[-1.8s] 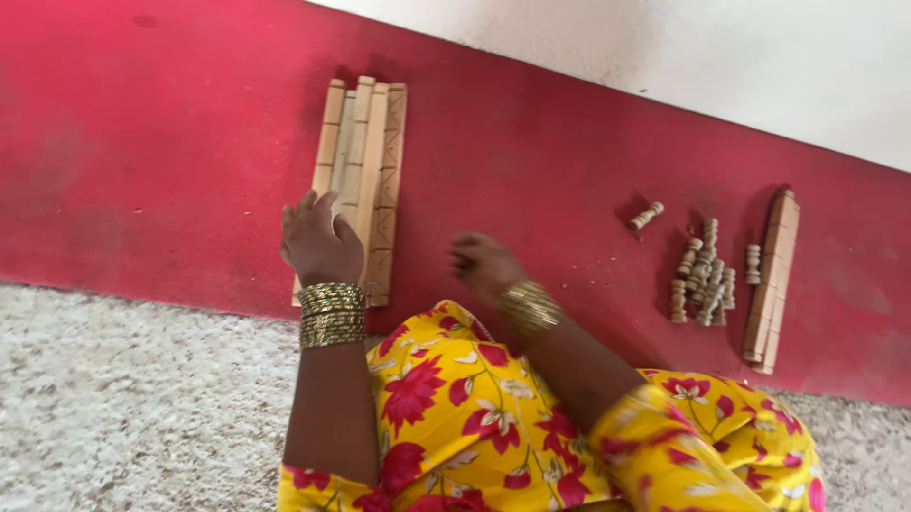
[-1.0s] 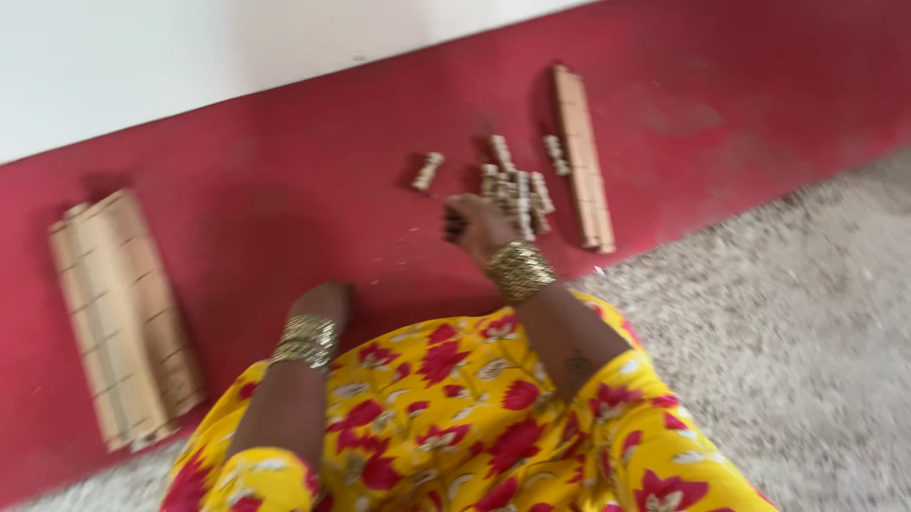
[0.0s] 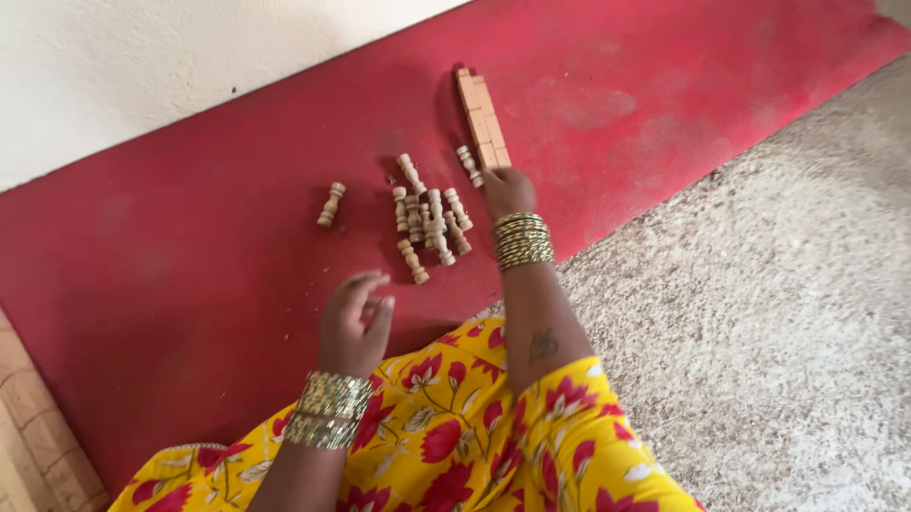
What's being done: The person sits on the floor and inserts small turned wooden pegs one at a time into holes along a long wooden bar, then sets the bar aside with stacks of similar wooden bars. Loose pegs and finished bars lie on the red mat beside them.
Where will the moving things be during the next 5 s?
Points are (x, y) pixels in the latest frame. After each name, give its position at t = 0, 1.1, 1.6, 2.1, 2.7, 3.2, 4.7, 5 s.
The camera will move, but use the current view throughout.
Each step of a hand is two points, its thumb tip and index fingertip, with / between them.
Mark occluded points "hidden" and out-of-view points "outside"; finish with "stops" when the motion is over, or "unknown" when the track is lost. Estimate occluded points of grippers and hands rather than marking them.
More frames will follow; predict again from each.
long grooved wooden bar: (498, 154) (376, 158) (126, 377) (169, 362) (136, 373) (141, 360) (174, 282) (238, 280)
left hand: (388, 299)/(382, 276) (341, 312)/(325, 285) (230, 323)/(207, 300) (176, 360)/(202, 336) (150, 376)/(158, 344) (90, 370)/(124, 353) (246, 276)/(247, 256) (290, 286)/(290, 252)
right hand: (487, 179)/(485, 180) (402, 219)/(405, 188) (312, 254)/(305, 273) (270, 317)/(263, 296) (247, 322)/(249, 308) (235, 305)/(250, 303) (320, 232)/(302, 258) (332, 229)/(292, 235)

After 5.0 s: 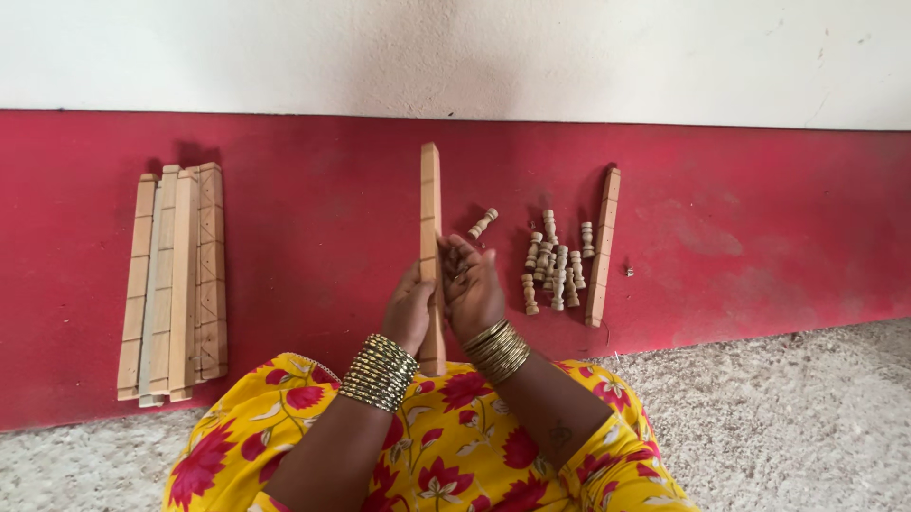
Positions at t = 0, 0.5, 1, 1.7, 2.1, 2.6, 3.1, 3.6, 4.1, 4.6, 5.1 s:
long grooved wooden bar: (431, 256) (471, 256) (443, 256) (424, 301) (406, 279) (399, 279) (396, 285) (375, 280) (372, 280) (451, 143) (466, 253)
left hand: (428, 280)/(434, 254) (469, 309)/(461, 270) (430, 294)/(438, 272) (396, 293)/(407, 273) (336, 250)/(355, 252) (320, 254)/(340, 261) (328, 285)/(332, 272) (298, 274)/(308, 263) (257, 269)/(306, 262) (416, 271)/(414, 248) (437, 286)/(443, 278)
right hand: (486, 251)/(450, 242) (481, 235)/(458, 244) (474, 236)/(459, 245) (432, 301)/(415, 295) (433, 263)/(426, 280) (446, 263)/(443, 281) (380, 291)/(371, 284) (436, 256)/(428, 274) (420, 261)/(414, 278) (462, 235)/(416, 259) (470, 256)/(443, 260)

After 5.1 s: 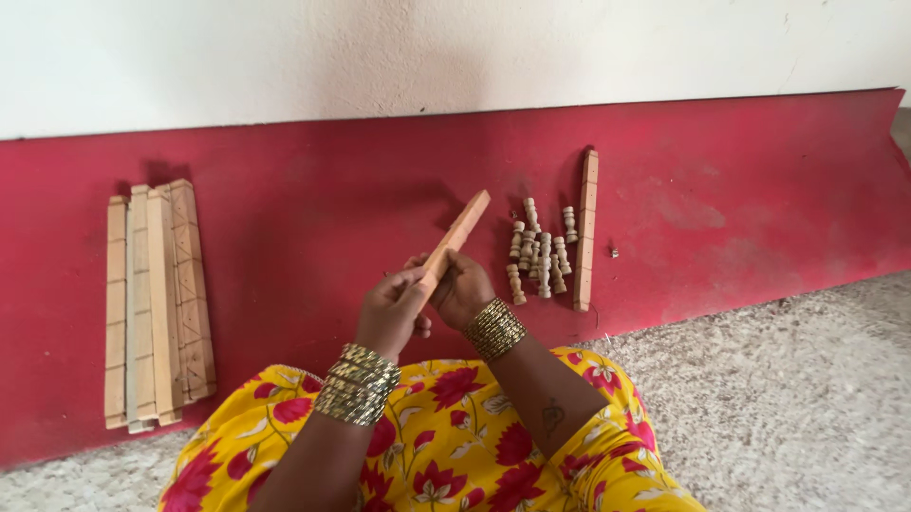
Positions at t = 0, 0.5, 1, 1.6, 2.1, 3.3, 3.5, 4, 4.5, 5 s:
long grooved wooden bar: (448, 247) (398, 246) (406, 287) (402, 286) (384, 275) (368, 279) (377, 279) (360, 262) (221, 224) (375, 237)
left hand: (421, 283)/(427, 275) (359, 279)/(367, 271) (379, 280)/(381, 274) (351, 272)/(351, 279) (324, 269)/(330, 262) (270, 269)/(285, 250) (299, 271)/(308, 249) (302, 260)/(312, 244) (293, 245)/(304, 239) (371, 249)/(379, 243)
right hand: (454, 250)/(427, 256) (447, 253)/(433, 249) (406, 295)/(398, 278) (387, 312)/(378, 282) (390, 284)/(381, 262) (412, 289)/(404, 269) (391, 292)/(378, 267) (418, 268)/(411, 255) (370, 306)/(386, 296) (444, 232)/(412, 227)

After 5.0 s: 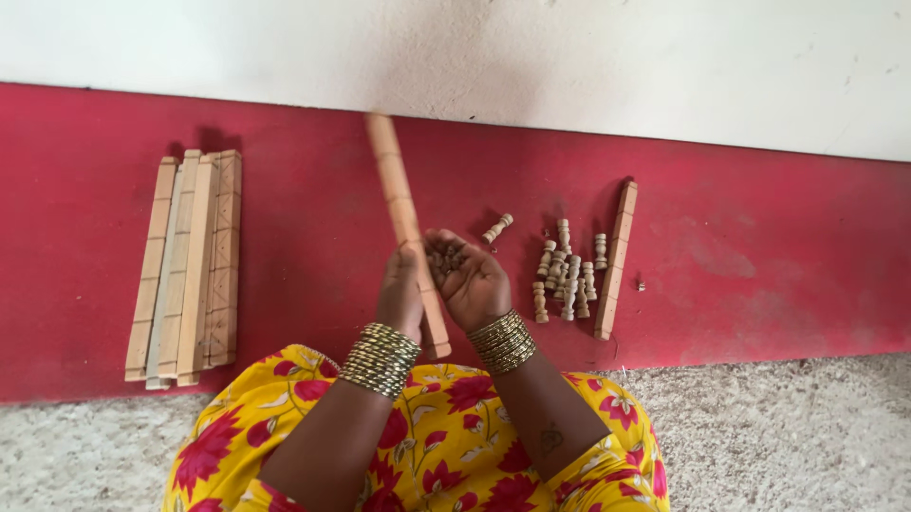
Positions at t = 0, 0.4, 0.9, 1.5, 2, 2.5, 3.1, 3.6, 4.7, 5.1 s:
long grooved wooden bar: (408, 236) (415, 245) (416, 245) (427, 247) (439, 269) (436, 277) (437, 279) (429, 283) (408, 277) (410, 273)
left hand: (404, 248)/(411, 243) (418, 256)/(428, 253) (419, 256)/(426, 251) (432, 259)/(437, 255) (438, 267)/(449, 273) (429, 268)/(444, 275) (425, 262)/(446, 272) (443, 300)/(435, 258) (383, 269)/(395, 265) (402, 279)/(407, 280)
right hand: (478, 242)/(448, 233) (457, 251)/(451, 243) (472, 242)/(455, 231) (473, 250)/(457, 234) (463, 264)/(447, 253) (465, 266)/(452, 260) (461, 265)/(453, 253) (448, 277)/(434, 267) (433, 274)/(423, 265) (425, 279)/(416, 272)

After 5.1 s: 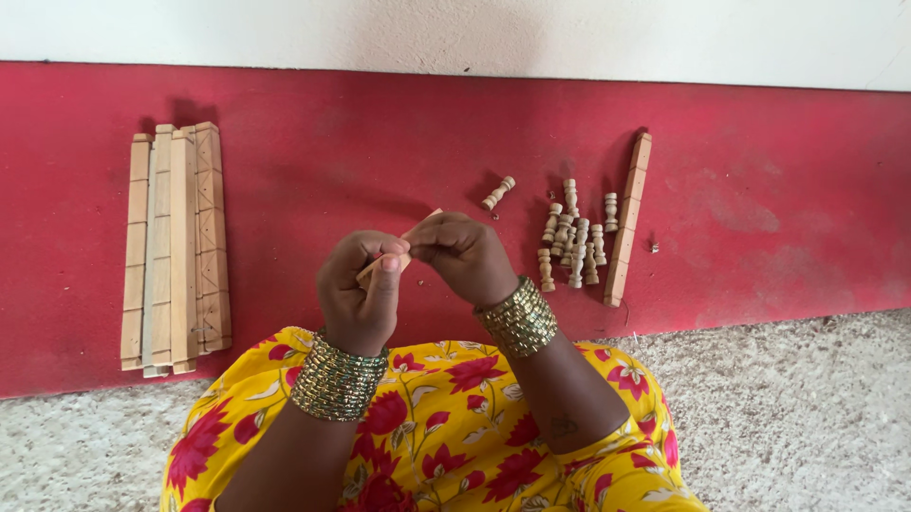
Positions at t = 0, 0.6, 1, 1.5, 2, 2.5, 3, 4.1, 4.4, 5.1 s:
long grooved wooden bar: (400, 246) (400, 244) (400, 242) (402, 245) (419, 264) (401, 261) (381, 250) (394, 245) (383, 243) (403, 230)
left hand: (392, 252)/(397, 253) (386, 256)/(391, 265) (376, 244)/(386, 253) (388, 251)/(391, 255) (443, 285)/(425, 274) (390, 256)/(379, 253) (350, 228)/(350, 240) (332, 223)/(352, 221) (307, 225)/(343, 225) (380, 237)/(380, 212)
right hand: (420, 250)/(410, 243) (418, 257)/(412, 251) (432, 223)/(427, 218) (429, 223)/(422, 219) (434, 235)/(427, 232) (426, 248)/(419, 246) (413, 253)/(407, 248) (441, 231)/(436, 231) (428, 231)/(424, 230) (431, 217)/(428, 214)

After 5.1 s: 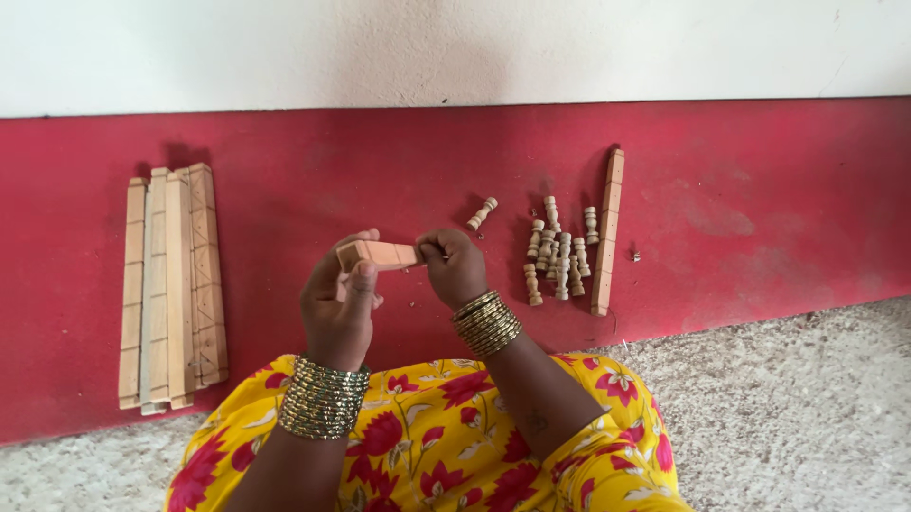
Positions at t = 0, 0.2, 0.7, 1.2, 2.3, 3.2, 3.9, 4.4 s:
long grooved wooden bar: (390, 255) (386, 258) (393, 257) (404, 261) (359, 271) (365, 256) (371, 254) (389, 277)
left hand: (368, 263)/(368, 239) (377, 269)/(373, 246) (367, 267)/(362, 253) (376, 270)/(365, 258) (275, 287)/(306, 272) (264, 275)/(302, 245) (302, 278)/(327, 245) (330, 285)/(340, 268)
right hand: (418, 241)/(414, 238) (409, 259)/(406, 255) (425, 250)/(421, 251) (440, 247)/(439, 249) (416, 251)/(410, 249) (429, 245)/(426, 242) (410, 245)/(407, 243) (400, 266)/(396, 259)

